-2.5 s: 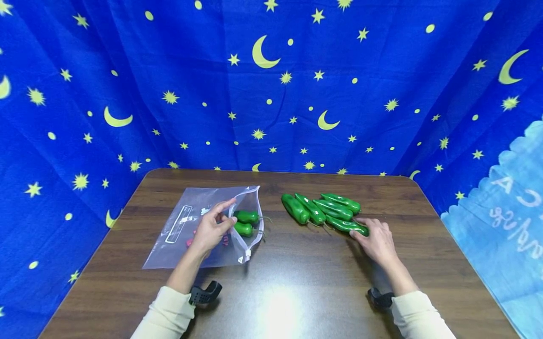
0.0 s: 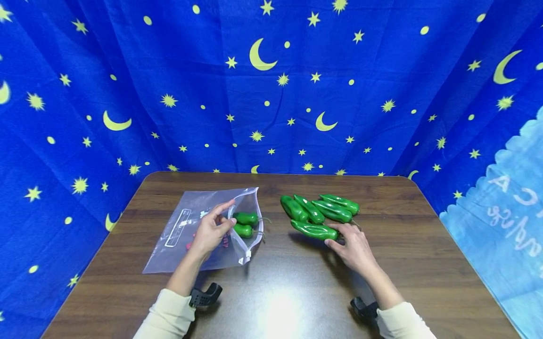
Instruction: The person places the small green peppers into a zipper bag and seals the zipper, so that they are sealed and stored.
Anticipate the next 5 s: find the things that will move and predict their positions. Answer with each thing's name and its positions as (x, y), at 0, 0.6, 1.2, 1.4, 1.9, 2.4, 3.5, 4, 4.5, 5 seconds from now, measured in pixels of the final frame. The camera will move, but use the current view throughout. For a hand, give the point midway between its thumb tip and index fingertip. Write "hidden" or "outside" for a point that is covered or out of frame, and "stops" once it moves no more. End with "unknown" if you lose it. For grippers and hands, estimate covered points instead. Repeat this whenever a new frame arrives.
small green pepper: (315, 231) (299, 231) (288, 229) (285, 228) (281, 228) (275, 229) (263, 228) (258, 227) (254, 227) (250, 226)
right hand: (326, 234) (311, 234) (298, 230) (296, 230) (291, 229) (286, 229) (273, 227) (268, 226) (264, 227) (260, 226)

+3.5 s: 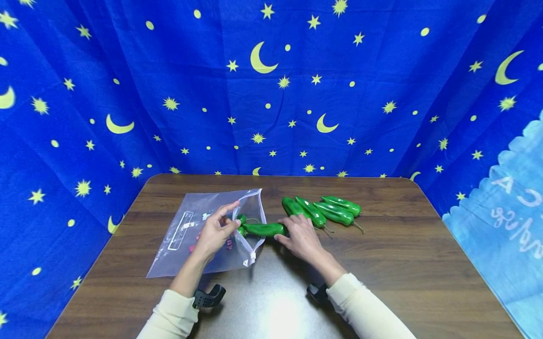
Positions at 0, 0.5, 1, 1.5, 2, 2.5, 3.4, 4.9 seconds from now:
small green pepper: (265, 230) (259, 229) (256, 229) (251, 228) (247, 226) (241, 225) (236, 224) (236, 224)
right hand: (274, 229) (269, 228) (266, 229) (261, 228) (256, 226) (249, 224) (260, 221) (296, 216)

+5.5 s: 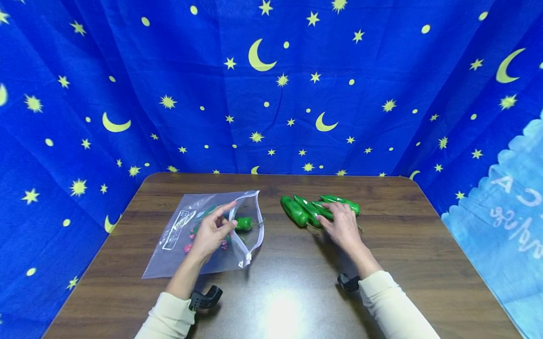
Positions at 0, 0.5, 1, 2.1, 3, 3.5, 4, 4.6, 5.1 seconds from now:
small green pepper: (326, 210) (326, 210) (326, 210) (332, 211) (335, 211) (332, 209) (321, 213) (297, 219) (282, 225)
right hand: (318, 210) (331, 210) (339, 211) (340, 215) (344, 215) (340, 212) (330, 214) (307, 219) (291, 224)

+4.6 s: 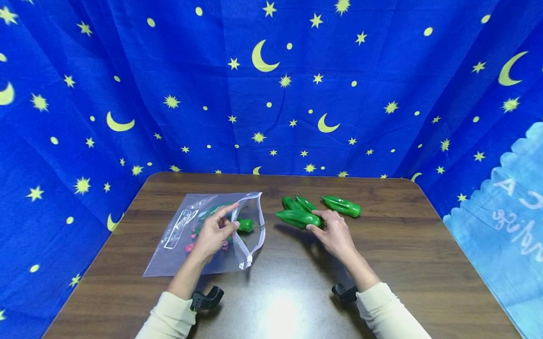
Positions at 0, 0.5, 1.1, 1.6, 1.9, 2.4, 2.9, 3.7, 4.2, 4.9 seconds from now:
small green pepper: (300, 218) (284, 224) (275, 226) (267, 226) (262, 228) (254, 231) (250, 230) (238, 229) stops
right hand: (308, 220) (293, 225) (283, 226) (276, 226) (271, 228) (263, 229) (259, 228) (245, 229) (241, 230) (264, 225)

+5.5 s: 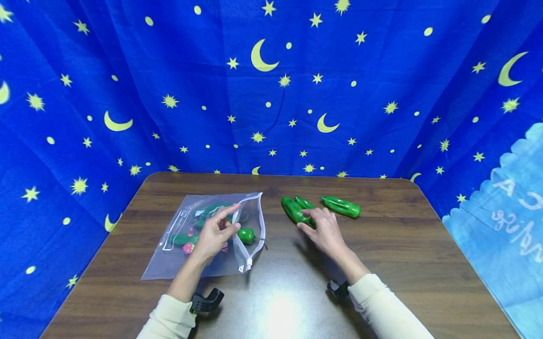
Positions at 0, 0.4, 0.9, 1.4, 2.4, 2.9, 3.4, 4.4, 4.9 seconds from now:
small green pepper: (308, 207) (308, 207) (308, 207) (310, 211) (317, 214) (311, 215) (301, 222) (282, 237) (271, 239)
right hand: (297, 219) (311, 216) (315, 214) (313, 215) (322, 217) (318, 220) (308, 225) (289, 237) (279, 239)

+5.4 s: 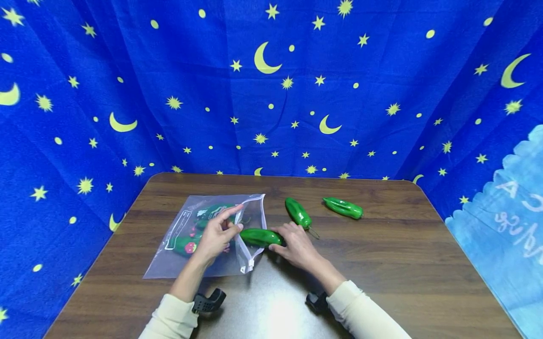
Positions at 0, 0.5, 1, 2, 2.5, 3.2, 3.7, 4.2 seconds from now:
small green pepper: (261, 237) (255, 235) (249, 232) (240, 228) (235, 224) (241, 229) stops
right hand: (268, 238) (262, 237) (255, 233) (243, 229) (240, 224) (252, 223) (269, 222) (284, 220)

